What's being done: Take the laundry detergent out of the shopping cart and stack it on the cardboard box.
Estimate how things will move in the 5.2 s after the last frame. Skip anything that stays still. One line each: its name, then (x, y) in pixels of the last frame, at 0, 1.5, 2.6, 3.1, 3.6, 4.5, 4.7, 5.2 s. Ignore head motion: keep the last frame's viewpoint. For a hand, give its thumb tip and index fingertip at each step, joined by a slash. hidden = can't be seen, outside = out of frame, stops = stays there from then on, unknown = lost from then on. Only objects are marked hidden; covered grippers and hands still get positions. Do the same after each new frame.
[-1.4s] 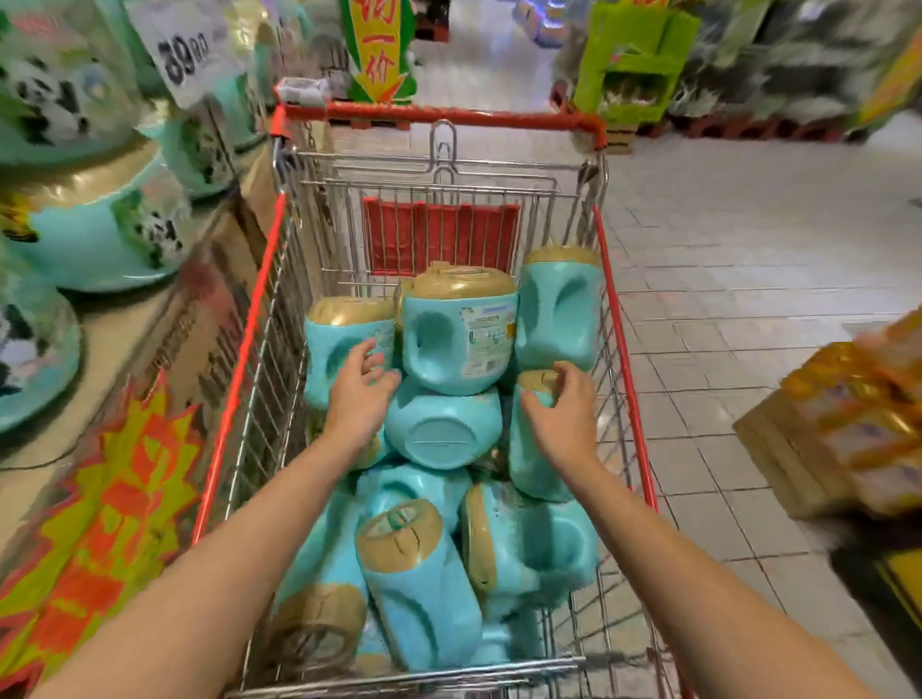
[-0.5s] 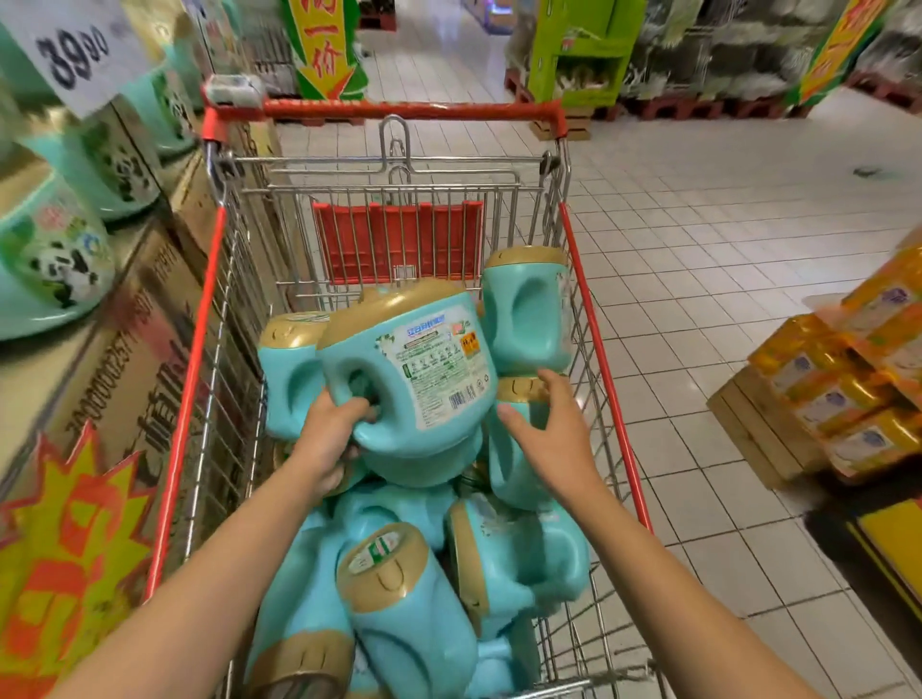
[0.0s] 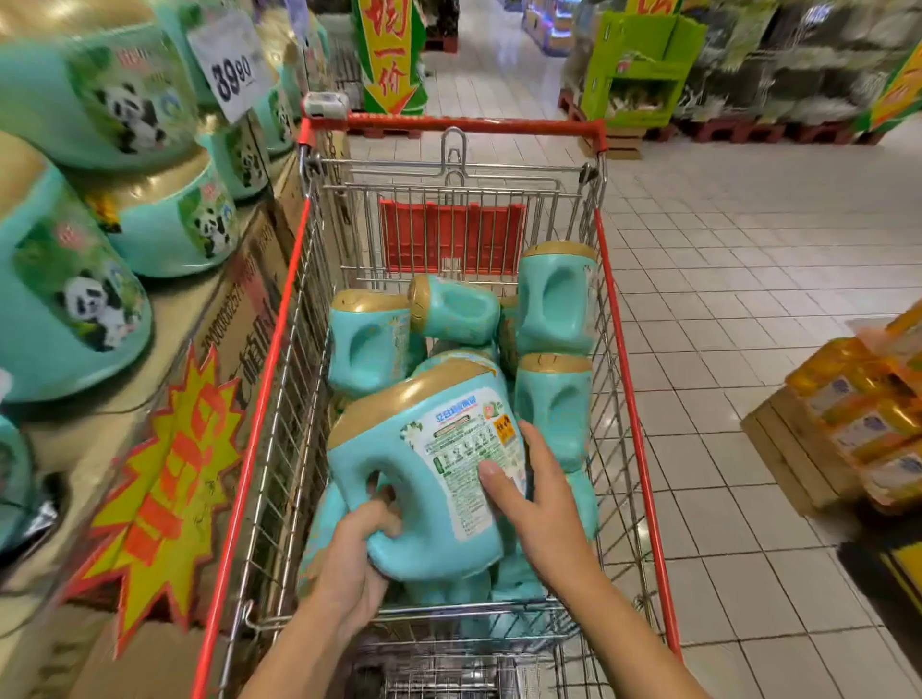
teal detergent jug with gold lid: (425, 470) (434, 539) hidden hidden hidden hidden hidden hidden
left hand: (407, 526)/(429, 474) (319, 509)/(365, 472) unknown
right hand: (467, 469)/(505, 422) (539, 468)/(528, 500) unknown

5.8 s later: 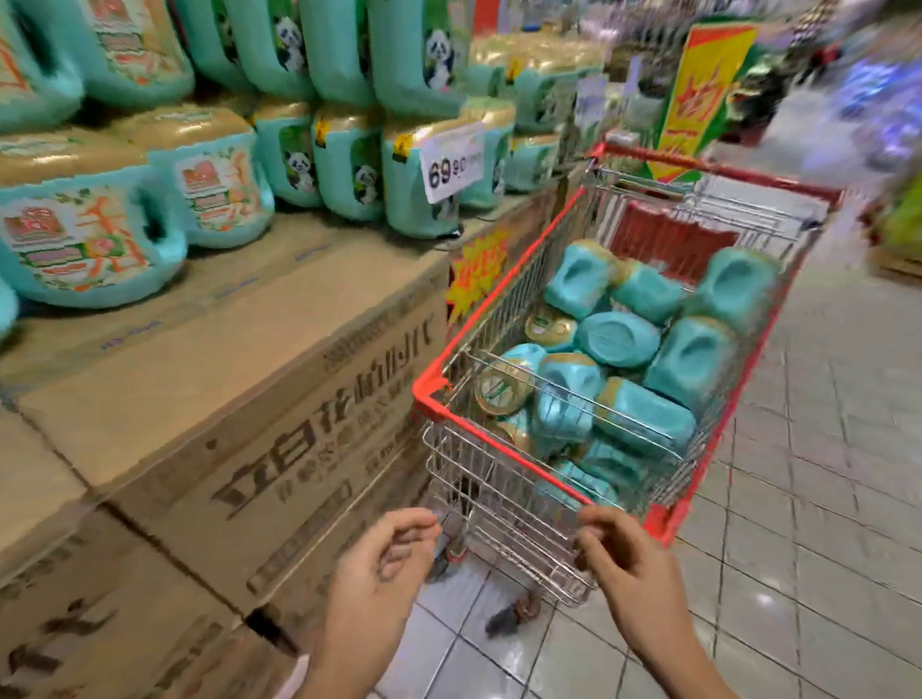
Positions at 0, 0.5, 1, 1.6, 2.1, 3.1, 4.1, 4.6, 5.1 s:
teal detergent jug with gold lid: (736, 285) (736, 285) (736, 285) (727, 286) (702, 248) (706, 244) (640, 306) (632, 527) outside
left hand: (427, 549)/(441, 529) (638, 436)/(649, 424) (700, 278)/(698, 272) (713, 274)/(703, 278) (673, 249)/(677, 250) (708, 242)/(674, 253) (664, 299)/(601, 314) (694, 545)/(610, 580) unknown
right hand: (580, 543)/(571, 531) (758, 429)/(760, 413) (769, 289)/(769, 279) (760, 280)/(765, 265) (738, 245)/(744, 221) (734, 231)/(711, 232) (662, 289)/(630, 294) (663, 467)/(577, 469) outside

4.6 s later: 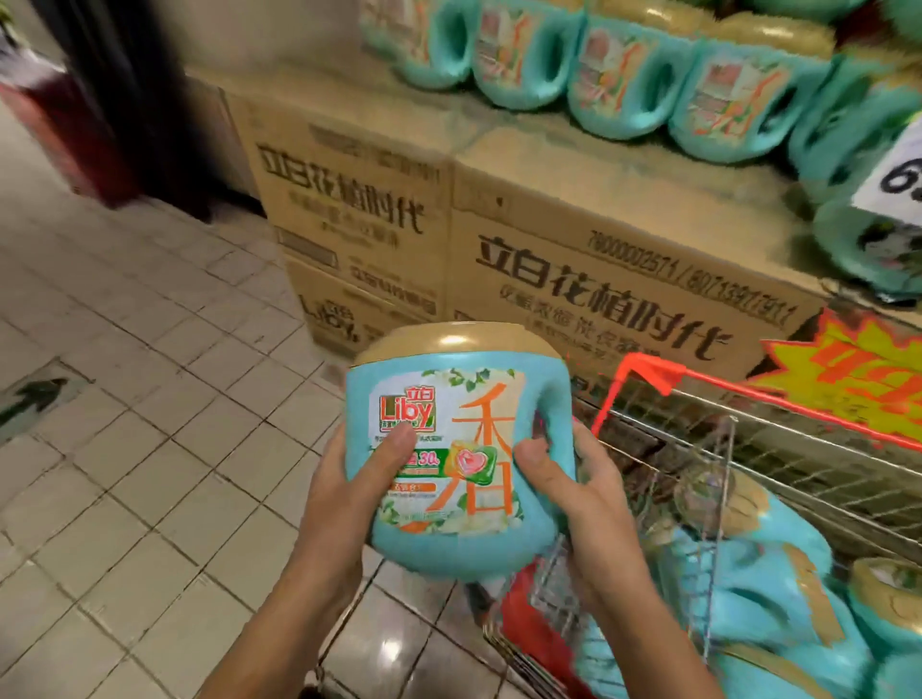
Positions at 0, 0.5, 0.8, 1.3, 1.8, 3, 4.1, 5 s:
teal detergent jug with gold lid: (460, 450) (122, 299) (129, 177) (178, 8) outside (353, 4) hidden hidden
left hand: (420, 448)/(412, 421) (57, 280)/(123, 289) (85, 167)/(130, 184) outside/(172, 11) (218, 6)/(247, 0) (338, 46)/(328, 16) (246, 223)/(239, 215) (414, 559)/(419, 572)
right hand: (516, 459)/(523, 418) (158, 291)/(228, 287) (155, 181)/(220, 188) (215, 26)/(261, 24) (248, 19)/(303, 9) (355, 39)/(389, 43) (191, 315)/(193, 295) outside

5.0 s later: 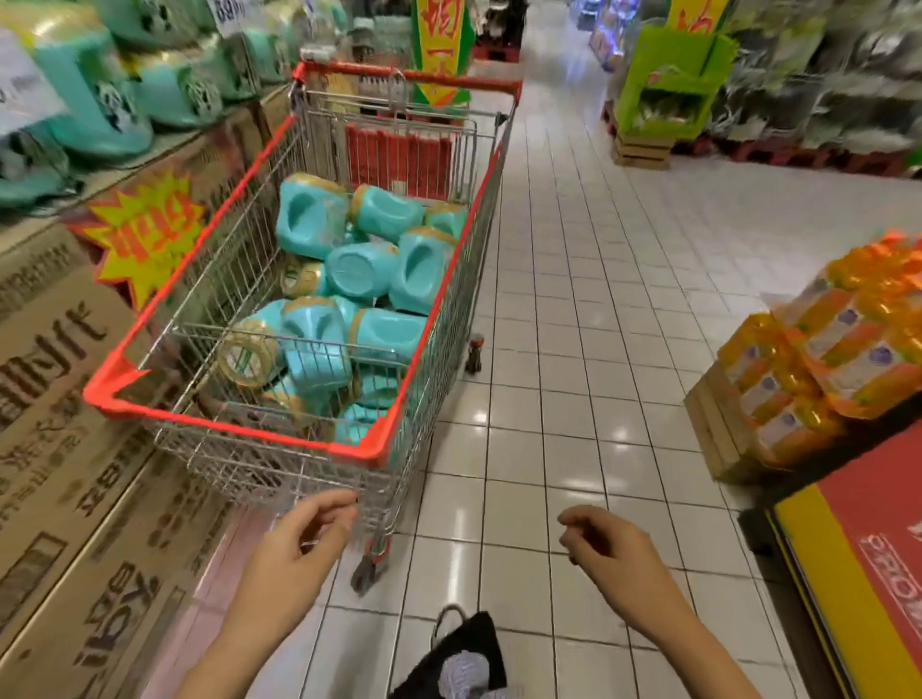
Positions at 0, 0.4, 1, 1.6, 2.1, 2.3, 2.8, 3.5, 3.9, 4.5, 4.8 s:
teal detergent jug with gold lid: (422, 270) (422, 270) (422, 270) (426, 265) (383, 196) (380, 175) (380, 141) (381, 128) (368, 158) (321, 258) (230, 307)
left hand: (351, 524)/(360, 504) (387, 300)/(390, 287) (389, 268)/(384, 252) (412, 270)/(399, 261) (350, 208)/(358, 209) (343, 189)/(348, 193) (394, 130)/(334, 162) (375, 116)/(359, 137) (374, 161)/(339, 192) (330, 265)/(265, 302) (235, 316)/(163, 346)
right hand: (564, 536)/(553, 527) (525, 301)/(516, 294) (442, 198)/(434, 193) (463, 254)/(423, 256) (400, 184)/(383, 191) (397, 161)/(382, 171) (393, 144)/(383, 147) (397, 115)/(355, 146) (385, 151)/(347, 142) (353, 251)/(272, 218) (274, 314)/(193, 247)

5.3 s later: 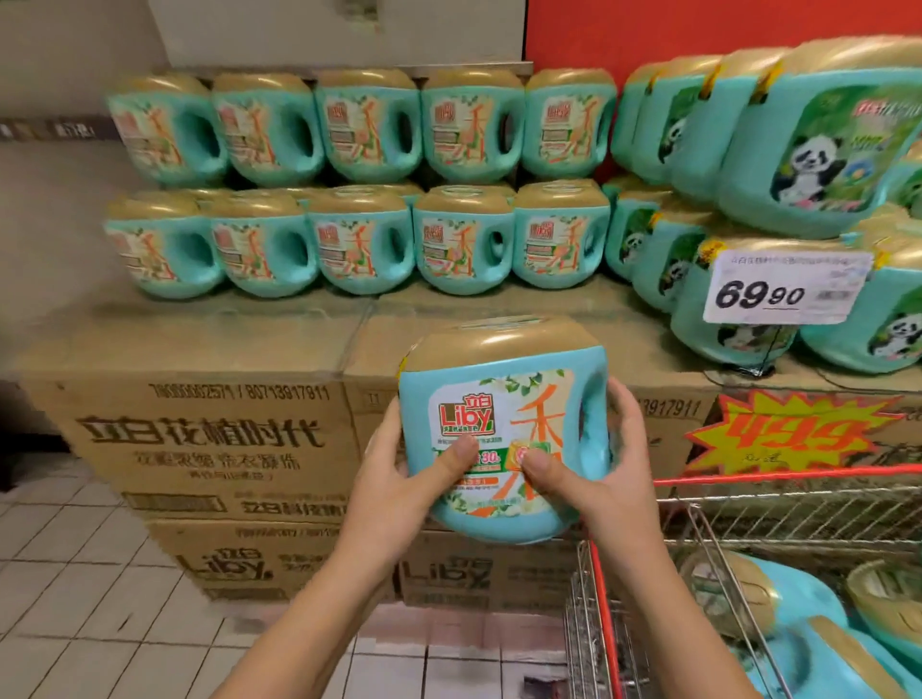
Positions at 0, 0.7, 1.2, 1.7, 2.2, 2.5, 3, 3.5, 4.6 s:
teal detergent jug with gold lid: (503, 428) (521, 306) (555, 277) (569, 258) (573, 263) stops
left hand: (473, 450)/(453, 401) (490, 324)/(479, 276) (531, 293)/(508, 251) (545, 278)/(516, 244) (475, 229)/(463, 196) (478, 229)/(459, 198) (453, 228)/(449, 206) (470, 366)/(475, 353) outside
right hand: (520, 466)/(585, 370) (520, 339)/(599, 289) (550, 305)/(618, 275) (546, 296)/(597, 265) (549, 298)/(599, 268) (550, 296)/(600, 267) (550, 295)/(605, 270) (629, 457)/(625, 437) outside

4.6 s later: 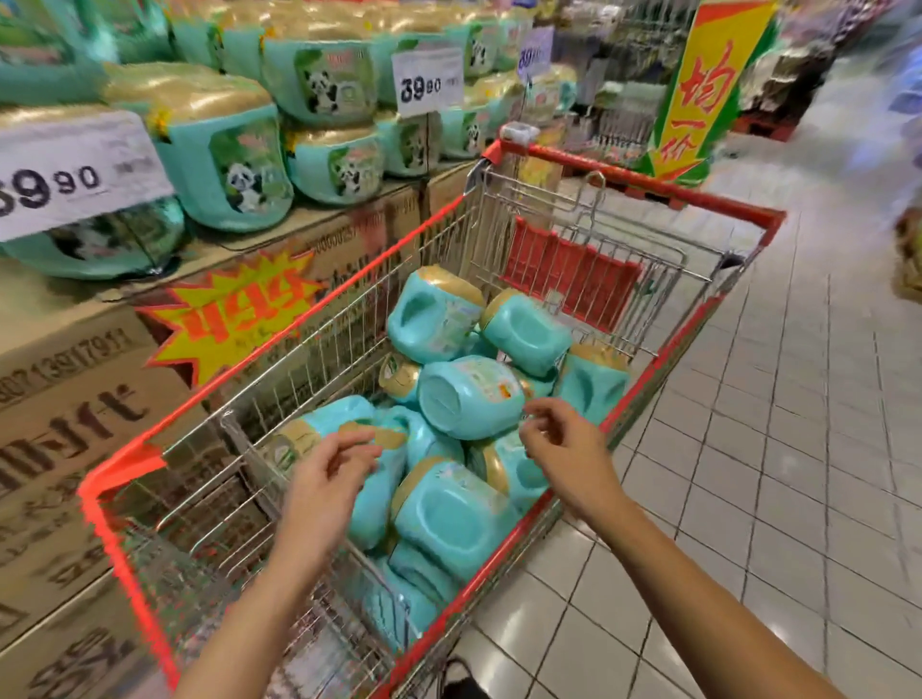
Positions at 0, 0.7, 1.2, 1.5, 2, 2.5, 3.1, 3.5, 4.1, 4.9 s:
teal detergent jug with gold lid: (473, 396) (472, 394) (460, 385) (462, 356) (442, 332) (444, 303) (478, 268) (463, 317) (319, 586) hidden
left hand: (378, 439)/(384, 427) (474, 357)/(420, 388) (455, 367)/(407, 365) (448, 352)/(398, 341) (448, 354)/(388, 354) (464, 331)/(416, 315) (439, 308)/(387, 287) (425, 302)/(417, 313) (249, 663)/(212, 654) unknown
right hand: (520, 422)/(514, 406) (481, 380)/(502, 381) (482, 366)/(486, 365) (503, 317)/(480, 295) (477, 330)/(471, 316) (477, 280)/(469, 262) (509, 276)/(473, 245) (511, 305)/(469, 289) (343, 513)/(313, 508) unknown

